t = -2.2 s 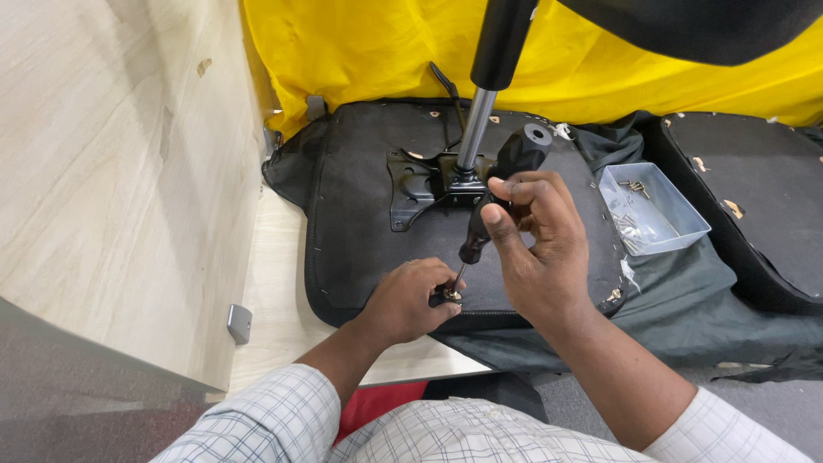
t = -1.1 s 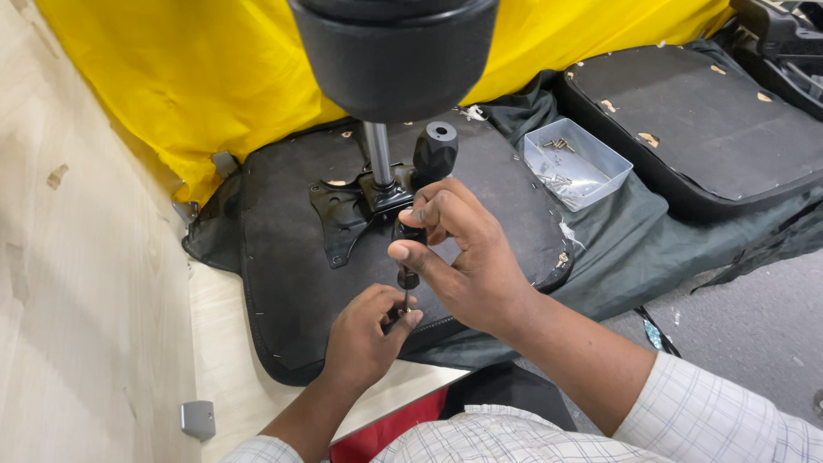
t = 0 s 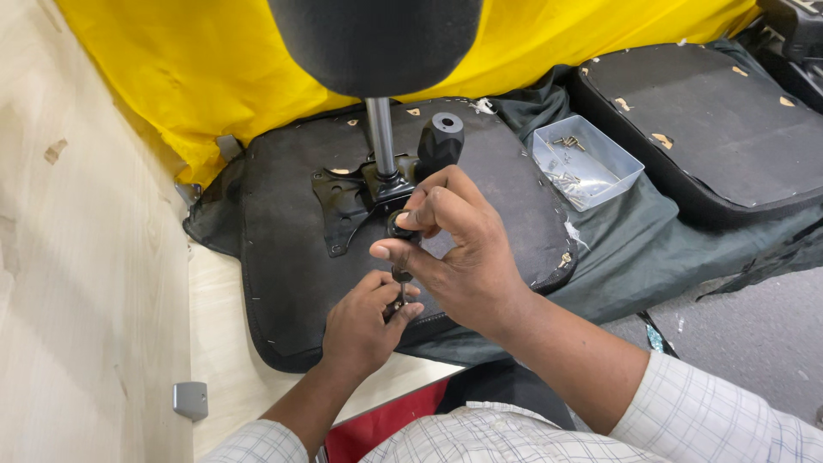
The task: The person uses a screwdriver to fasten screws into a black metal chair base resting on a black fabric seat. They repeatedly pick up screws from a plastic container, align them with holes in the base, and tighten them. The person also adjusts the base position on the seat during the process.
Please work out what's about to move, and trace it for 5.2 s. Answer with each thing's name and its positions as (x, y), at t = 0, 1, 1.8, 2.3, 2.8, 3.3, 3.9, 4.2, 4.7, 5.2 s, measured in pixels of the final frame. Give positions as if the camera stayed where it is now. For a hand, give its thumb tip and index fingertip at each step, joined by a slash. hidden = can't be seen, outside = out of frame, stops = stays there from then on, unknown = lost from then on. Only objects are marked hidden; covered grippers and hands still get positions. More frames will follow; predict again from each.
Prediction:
black-handled screwdriver: (403, 253) (412, 250) (405, 245) (398, 258) (399, 258) (406, 277) (405, 289) (401, 278) (403, 281) (395, 276)
left hand: (422, 308)/(414, 298) (414, 310)/(407, 300) (417, 314)/(402, 306) (408, 321)/(406, 299) (407, 319)/(404, 301) (407, 319)/(404, 304) (417, 310)/(404, 278) (419, 289)/(404, 269) (434, 300)/(412, 273) (406, 291)/(392, 241)
right hand: (376, 251)/(406, 228) (412, 241)/(409, 225) (384, 253)/(400, 228) (368, 239)/(397, 231) (373, 251)/(407, 236) (385, 272)/(416, 256) (392, 277)/(427, 264) (397, 275)/(415, 262) (397, 269)/(423, 252) (410, 270)/(416, 258)

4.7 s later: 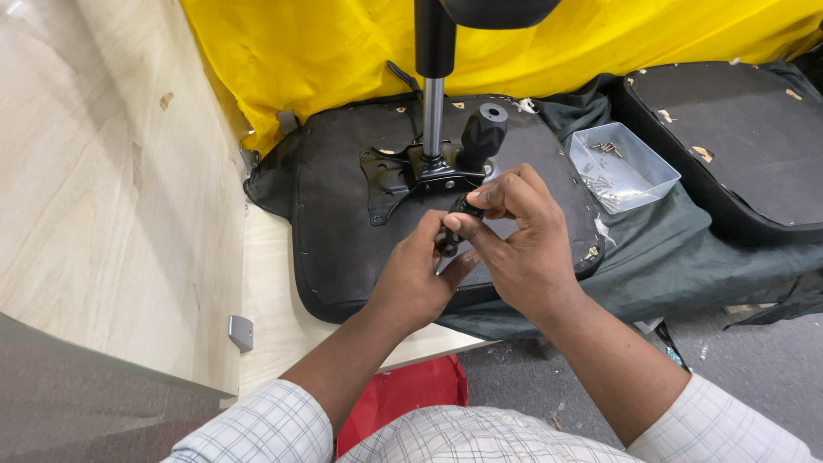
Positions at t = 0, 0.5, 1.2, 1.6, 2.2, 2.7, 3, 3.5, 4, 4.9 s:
left hand: (475, 259)/(457, 233) (451, 248)/(444, 203) (474, 249)/(460, 220) (477, 249)/(463, 216) (469, 241)/(463, 225) (488, 246)/(473, 225) (466, 246)/(454, 208) (470, 251)/(463, 233) (448, 243)/(442, 222) (473, 246)/(448, 212)
right hand: (451, 220)/(476, 207) (462, 221)/(470, 210) (470, 216)/(476, 201) (443, 230)/(462, 213) (466, 219)/(459, 203) (470, 211)/(470, 201) (469, 206)/(478, 202) (453, 218)/(481, 206) (470, 219)/(463, 184) (458, 212)/(475, 202)

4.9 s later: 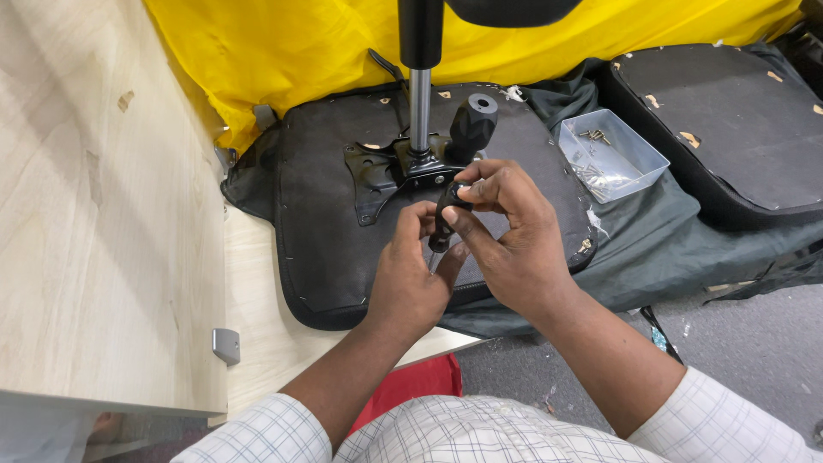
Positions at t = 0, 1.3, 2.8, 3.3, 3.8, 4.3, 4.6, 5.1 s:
left hand: (467, 247)/(440, 212) (452, 263)/(439, 230) (453, 245)/(441, 228) (445, 264)/(429, 241) (430, 279)/(425, 276) (431, 281)/(425, 273) (426, 285)/(427, 274) (434, 277)/(426, 274)
right hand: (452, 213)/(469, 202) (443, 218)/(451, 201) (425, 227)/(455, 196) (427, 223)/(431, 193) (426, 229)/(427, 187) (461, 210)/(474, 168) (462, 207)/(471, 167) (456, 206)/(464, 165)

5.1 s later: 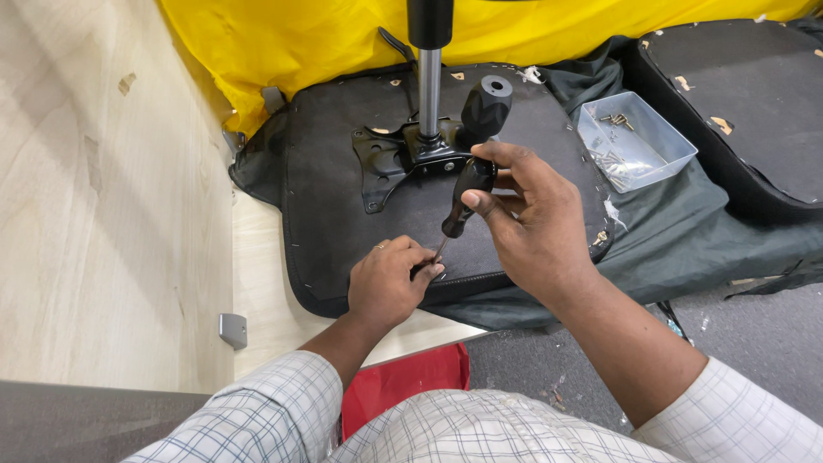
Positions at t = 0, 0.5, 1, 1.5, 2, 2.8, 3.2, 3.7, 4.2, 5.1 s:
black-handled screwdriver: (460, 212) (445, 214) (441, 213) (437, 215) (442, 215) (449, 225) (435, 221) (445, 214) (438, 218) (451, 213)
right hand: (466, 196)/(476, 151) (444, 211)/(442, 162) (435, 194)/(444, 163) (433, 195)/(451, 173) (421, 197)/(434, 164) (456, 198)/(435, 218) (429, 188)/(426, 221) (456, 156)/(441, 188) (429, 189)/(406, 205) (463, 163)/(446, 189)

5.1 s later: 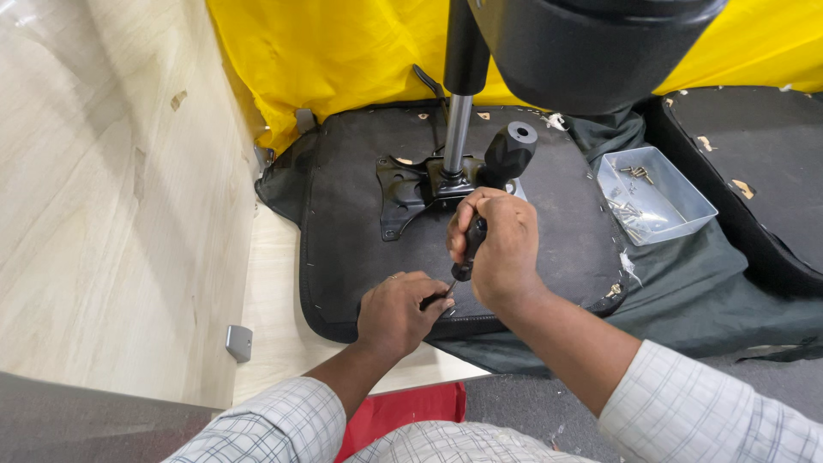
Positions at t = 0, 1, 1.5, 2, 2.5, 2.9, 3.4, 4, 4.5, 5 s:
black-handled screwdriver: (471, 250) (455, 244) (459, 239) (468, 244) (466, 255) (460, 262) (465, 268) (463, 259) stops
left hand: (452, 305)/(445, 295) (469, 281)/(461, 260) (478, 271)/(466, 261) (477, 280)/(479, 272) (478, 289)/(473, 256) (477, 294)/(468, 278) (437, 329)/(442, 288) (443, 327)/(444, 290) stops
right hand: (487, 203)/(468, 226) (456, 195)/(442, 206) (453, 231)/(443, 205) (453, 252)/(471, 212) (464, 273)/(439, 222) (451, 276)/(449, 230) (470, 293)/(457, 247) (473, 285)/(482, 248) (462, 278)/(474, 243) (455, 252)/(503, 258)

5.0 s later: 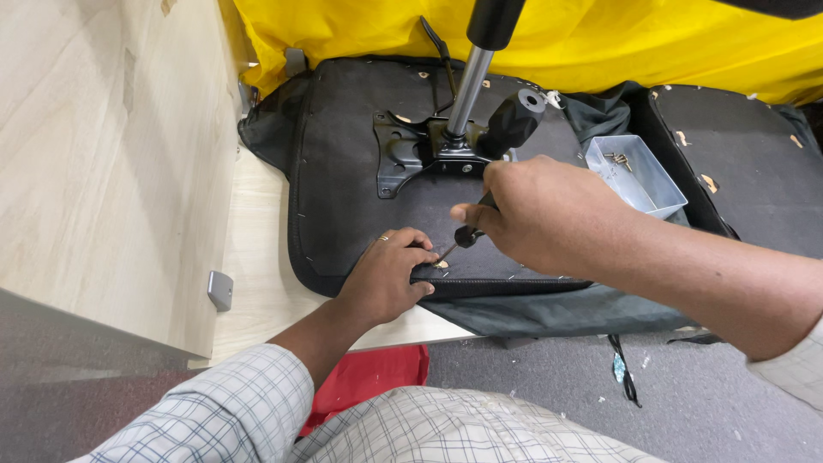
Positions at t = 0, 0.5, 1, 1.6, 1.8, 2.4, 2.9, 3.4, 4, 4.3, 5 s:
black-handled screwdriver: (477, 224) (478, 224) (479, 230) (465, 224) (471, 224) (474, 226) (476, 227) (476, 238) (462, 236) (461, 235) (462, 246)
left hand: (431, 293)/(435, 259) (433, 294)/(435, 260) (432, 295)/(435, 261) (435, 262)/(448, 252) (428, 254)/(450, 251) (428, 257)/(449, 253) (455, 266)/(447, 265) (448, 272)/(440, 268) stops
right hand: (465, 218)/(512, 230) (489, 247)/(481, 214) (474, 256)/(463, 224) (462, 243)/(467, 205) (467, 245)/(475, 208) (470, 239)/(486, 210) (467, 253)/(463, 214) (486, 260)/(501, 239) (469, 247)/(489, 239) (468, 248)/(495, 238) (467, 249)/(497, 242)

